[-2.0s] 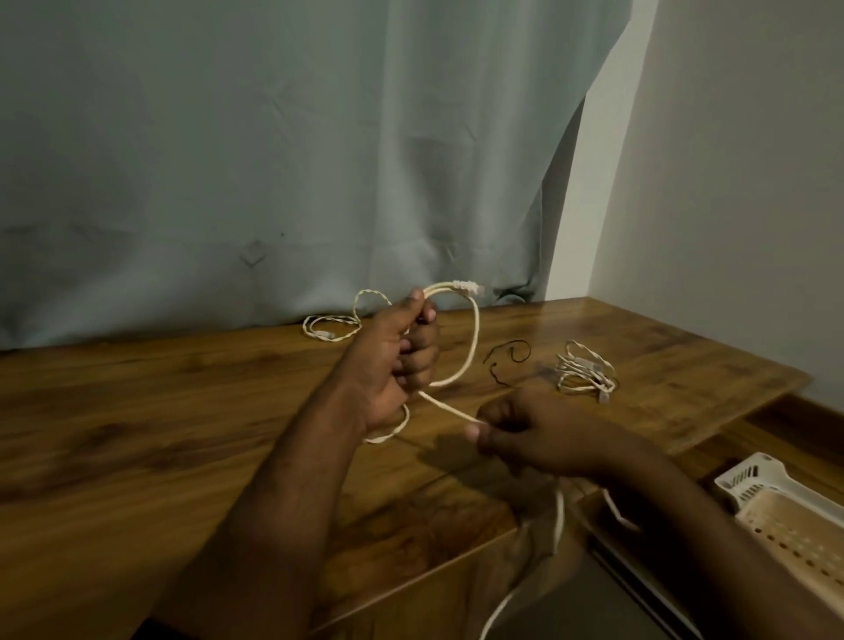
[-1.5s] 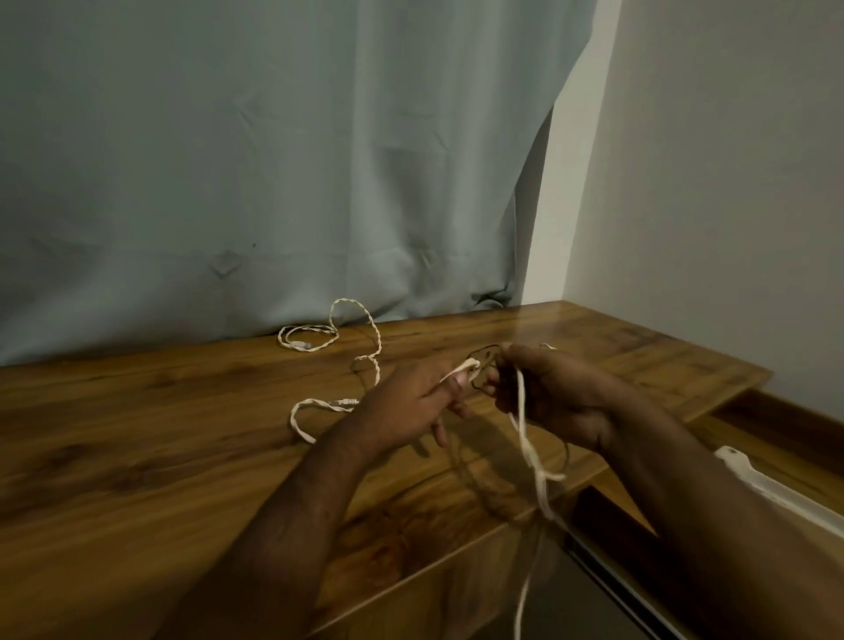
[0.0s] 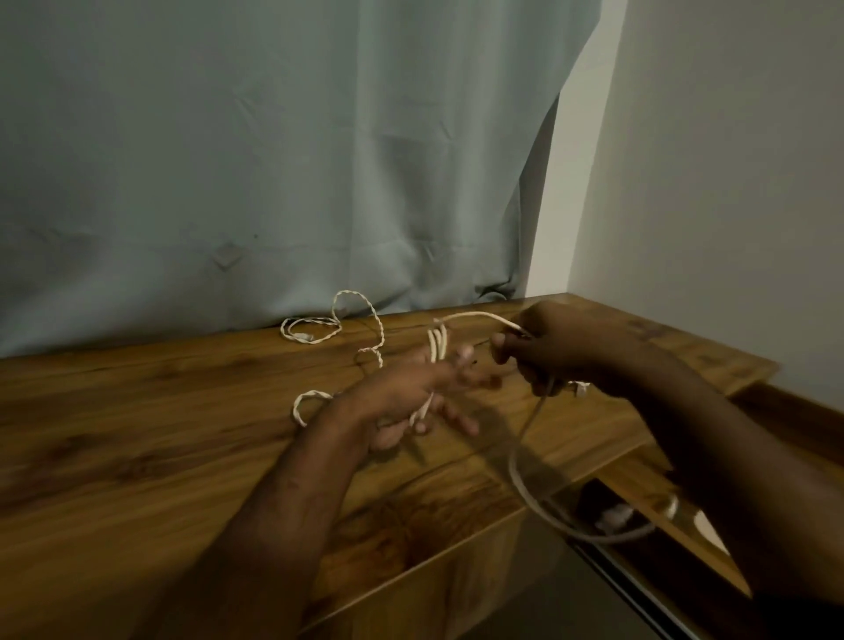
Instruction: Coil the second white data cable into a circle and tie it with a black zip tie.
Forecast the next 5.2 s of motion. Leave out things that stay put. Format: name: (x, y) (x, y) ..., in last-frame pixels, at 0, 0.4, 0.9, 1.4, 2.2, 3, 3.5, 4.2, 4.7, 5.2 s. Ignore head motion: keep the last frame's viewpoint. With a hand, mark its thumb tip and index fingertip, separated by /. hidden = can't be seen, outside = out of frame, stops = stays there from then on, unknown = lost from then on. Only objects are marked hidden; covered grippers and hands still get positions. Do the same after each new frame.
white data cable: (440, 346) (376, 367) (466, 373) (367, 333) (442, 371) (428, 421) (428, 411) (421, 397) (405, 389) (419, 414)
left hand: (473, 348)/(471, 341) (311, 270)/(367, 277) (488, 399)/(505, 391) (320, 264)/(377, 268) (424, 321)/(436, 352) (433, 358)/(449, 395) (421, 356)/(422, 389) (399, 341)/(405, 363) (385, 332)/(382, 364) (412, 334)/(434, 382)
right hand: (497, 341)/(503, 358) (422, 419)/(434, 463) (499, 313)/(501, 326) (437, 388)/(444, 431) (504, 353)/(479, 330) (450, 378)/(443, 368) (457, 386)/(451, 380) (482, 365)/(473, 362) (470, 388)/(476, 398) (439, 370)/(443, 372)

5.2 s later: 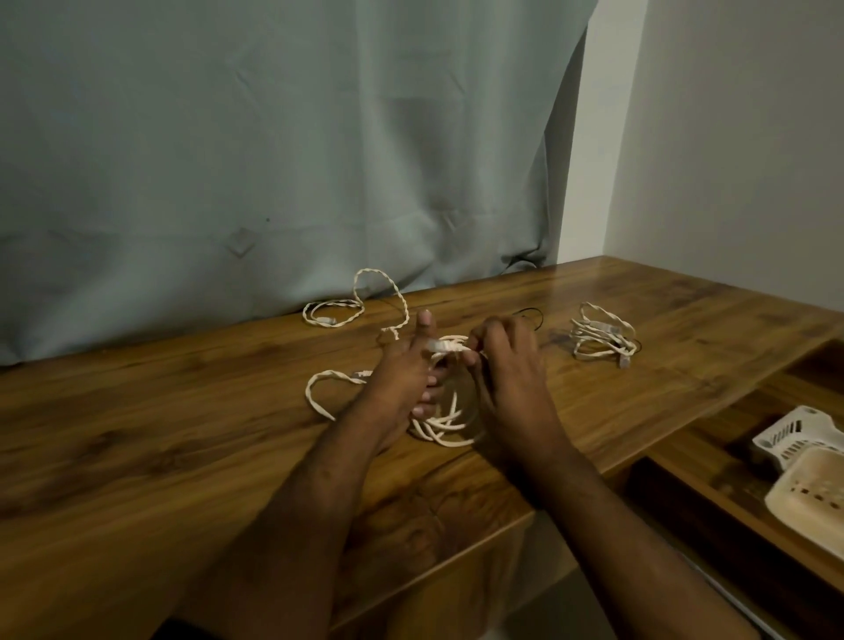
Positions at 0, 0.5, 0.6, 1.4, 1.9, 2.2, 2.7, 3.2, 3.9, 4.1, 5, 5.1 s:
white data cable: (446, 396) (440, 391) (451, 381) (460, 349) (452, 365) (452, 373) (437, 420) (458, 382) (457, 356) (454, 350) (475, 357) (472, 357)
black zip tie: (509, 344) (509, 344) (509, 344) (509, 344) (509, 344) (509, 344) (509, 344) (509, 344) (508, 339) (511, 303) (482, 321) (478, 321)
left hand: (433, 310)/(460, 361) (418, 296)/(467, 368) (454, 320)/(470, 344) (428, 302)/(442, 335) (451, 310)/(436, 329) (469, 315)/(441, 326) (478, 352)/(442, 389) (446, 329)/(446, 364) (440, 311)/(443, 345) (432, 306)/(442, 324) (466, 320)/(483, 342) (465, 317)/(481, 341)
right hand: (463, 348)/(469, 350) (452, 368)/(450, 361) (470, 347)/(468, 356) (471, 367)/(465, 349) (469, 366)/(468, 350) (471, 373)/(471, 355) (451, 377)/(465, 365) (544, 332)/(532, 352) (520, 343)/(529, 330) (522, 313)/(518, 312) (493, 335)/(487, 340) (490, 339)/(484, 344)

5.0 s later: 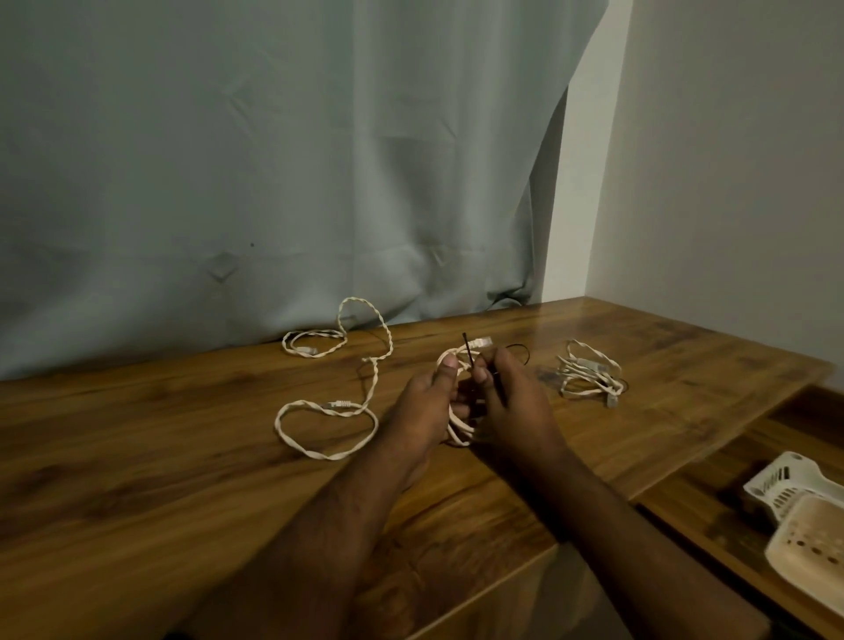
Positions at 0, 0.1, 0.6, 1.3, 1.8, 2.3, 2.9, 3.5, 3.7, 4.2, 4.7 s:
white data cable: (460, 392) (458, 392) (466, 386) (473, 357) (452, 400) (458, 398) (468, 412) (467, 437) (452, 440) stops
black zip tie: (470, 354) (466, 353) (460, 355) (461, 357) (432, 358) (443, 358) (459, 353) (478, 375) (470, 374) stops
left hand: (453, 352)/(469, 376) (452, 350)/(467, 375) (470, 352)/(480, 382) (474, 363)/(465, 351) (443, 355)/(447, 361) (450, 354)/(452, 355) (464, 362)/(474, 366) (479, 379)/(478, 410) (472, 380)/(468, 410) (466, 377)/(472, 389) (475, 378)/(476, 382)
right hand: (480, 369)/(473, 375) (476, 374)/(471, 378) (451, 406)/(460, 381) (456, 391)/(467, 382) (440, 435)/(447, 384) (501, 349)/(471, 367) (466, 388)/(456, 377) (495, 360)/(489, 366) (477, 369)/(476, 374) (470, 380)/(472, 376) (484, 364)/(476, 370)

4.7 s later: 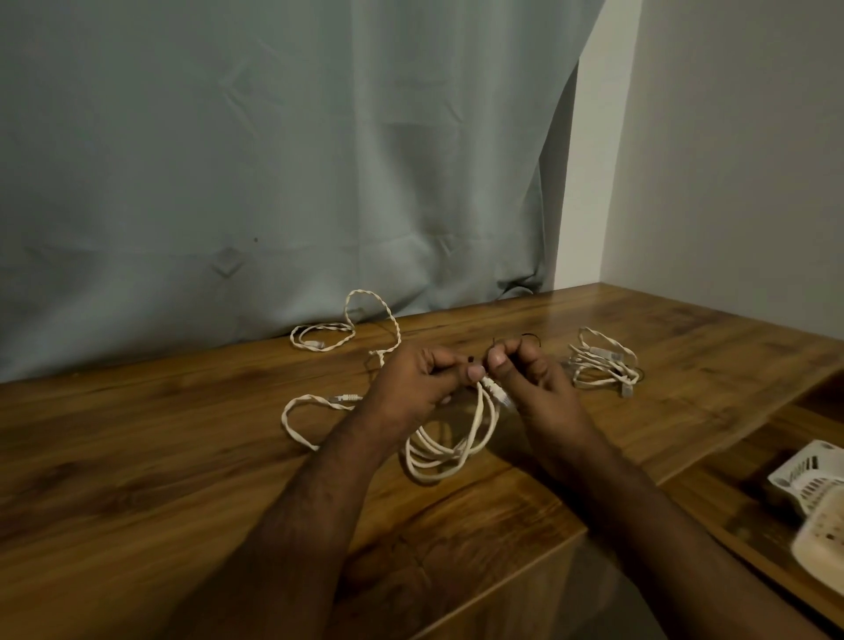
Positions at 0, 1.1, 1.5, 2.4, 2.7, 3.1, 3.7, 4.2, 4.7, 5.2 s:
white data cable: (454, 430) (449, 426) (449, 425) (450, 424) (449, 423) (448, 424) (448, 424) (452, 421) (482, 421) (465, 405)
black zip tie: (476, 360) (477, 362) (478, 362) (478, 363) (478, 360) (478, 361) (476, 363) (486, 373) (511, 369) (493, 355)
left hand: (482, 370)/(483, 374) (482, 377)/(468, 372) (479, 375)/(467, 371) (483, 375)/(471, 369) (481, 371)/(470, 369) (482, 373)/(470, 367) (484, 372)/(467, 367) (485, 382)/(468, 355) (513, 384)/(521, 354) (484, 365)/(497, 350)
right hand: (491, 355)/(483, 361) (487, 370)/(485, 360) (484, 370)/(483, 363) (484, 369)/(483, 361) (483, 369)/(485, 361) (486, 369)/(485, 362) (485, 370)/(474, 355) (490, 361)/(488, 366) (528, 345)/(519, 351) (509, 358)/(502, 359)

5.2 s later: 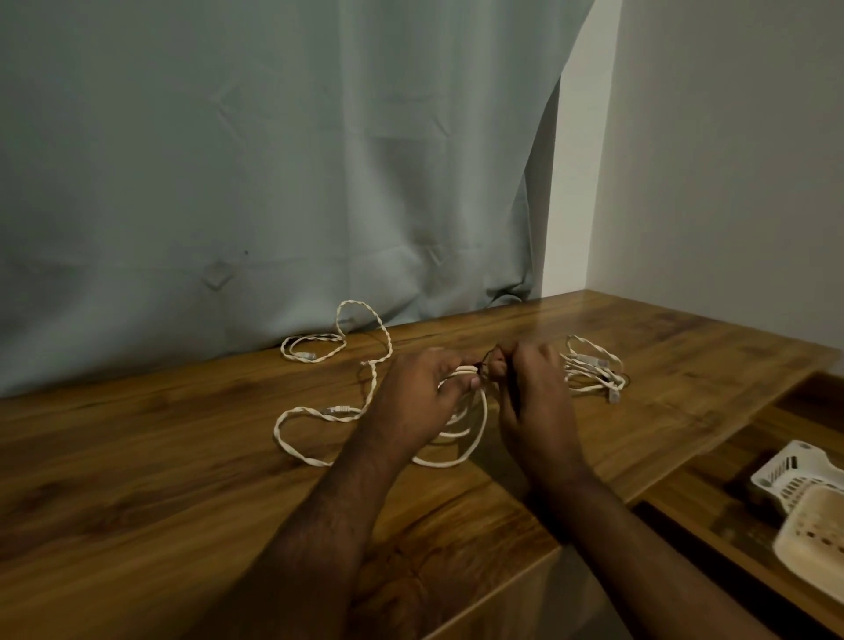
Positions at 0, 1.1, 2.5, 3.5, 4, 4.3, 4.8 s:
white data cable: (458, 414) (436, 417) (465, 413) (431, 421) (429, 428) (427, 428) (419, 431)
black zip tie: (484, 364) (464, 380) (488, 369) (467, 380) (464, 379) (464, 381) (459, 388)
left hand: (475, 375)/(487, 359) (457, 389)/(471, 371) (480, 374)/(493, 358) (457, 386)/(470, 367) (455, 388)/(464, 376) (453, 387)/(463, 377) (449, 391)/(459, 382)
right hand: (500, 368)/(493, 369) (479, 373)/(470, 377) (502, 366)/(486, 378) (482, 375)/(472, 367) (476, 376)/(470, 382) (473, 384)/(470, 387) (468, 389)/(464, 393)

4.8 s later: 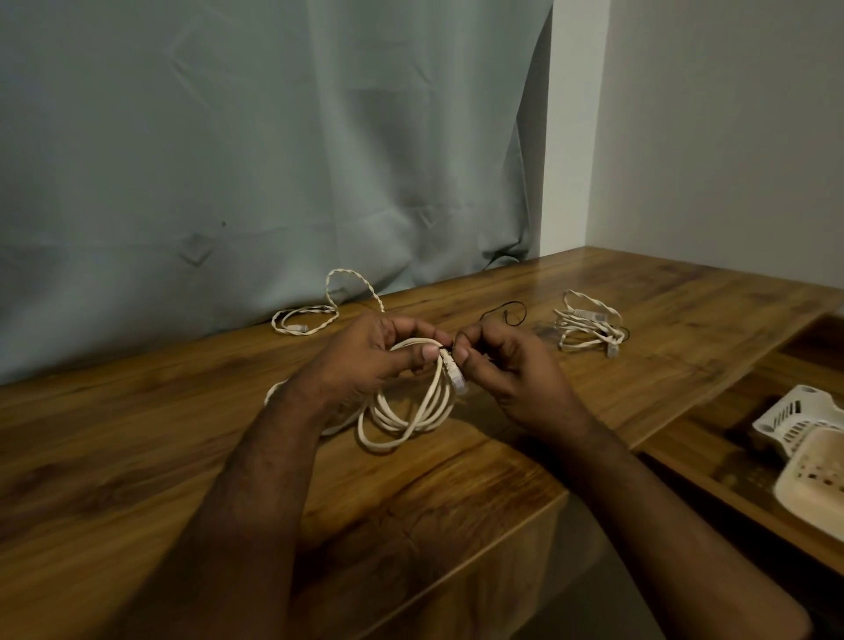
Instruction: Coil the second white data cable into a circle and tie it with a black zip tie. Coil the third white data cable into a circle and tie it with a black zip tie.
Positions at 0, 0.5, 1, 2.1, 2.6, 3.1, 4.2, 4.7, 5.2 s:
white data cable: (409, 395) (405, 396) (399, 396) (401, 398) (393, 397) (395, 397) (521, 349) (480, 372) (523, 362)
black zip tie: (447, 348) (446, 353) (443, 361) (448, 367) (439, 366) (441, 366) (543, 314) (542, 333) (541, 355)
left hand: (437, 352)/(448, 343) (440, 359)/(443, 342) (436, 365)/(436, 348) (449, 372)/(435, 342) (436, 370)/(421, 339) (439, 370)/(424, 341) (472, 330)/(469, 323) (465, 369)/(458, 334) (323, 390)/(324, 360)
right hand: (456, 349)/(452, 354) (452, 360)/(453, 364) (448, 371)/(450, 375) (447, 372)/(460, 366) (451, 368)/(446, 359) (448, 370)/(447, 363) (546, 322)/(557, 320) (495, 317)/(512, 306) (402, 399)/(419, 394)

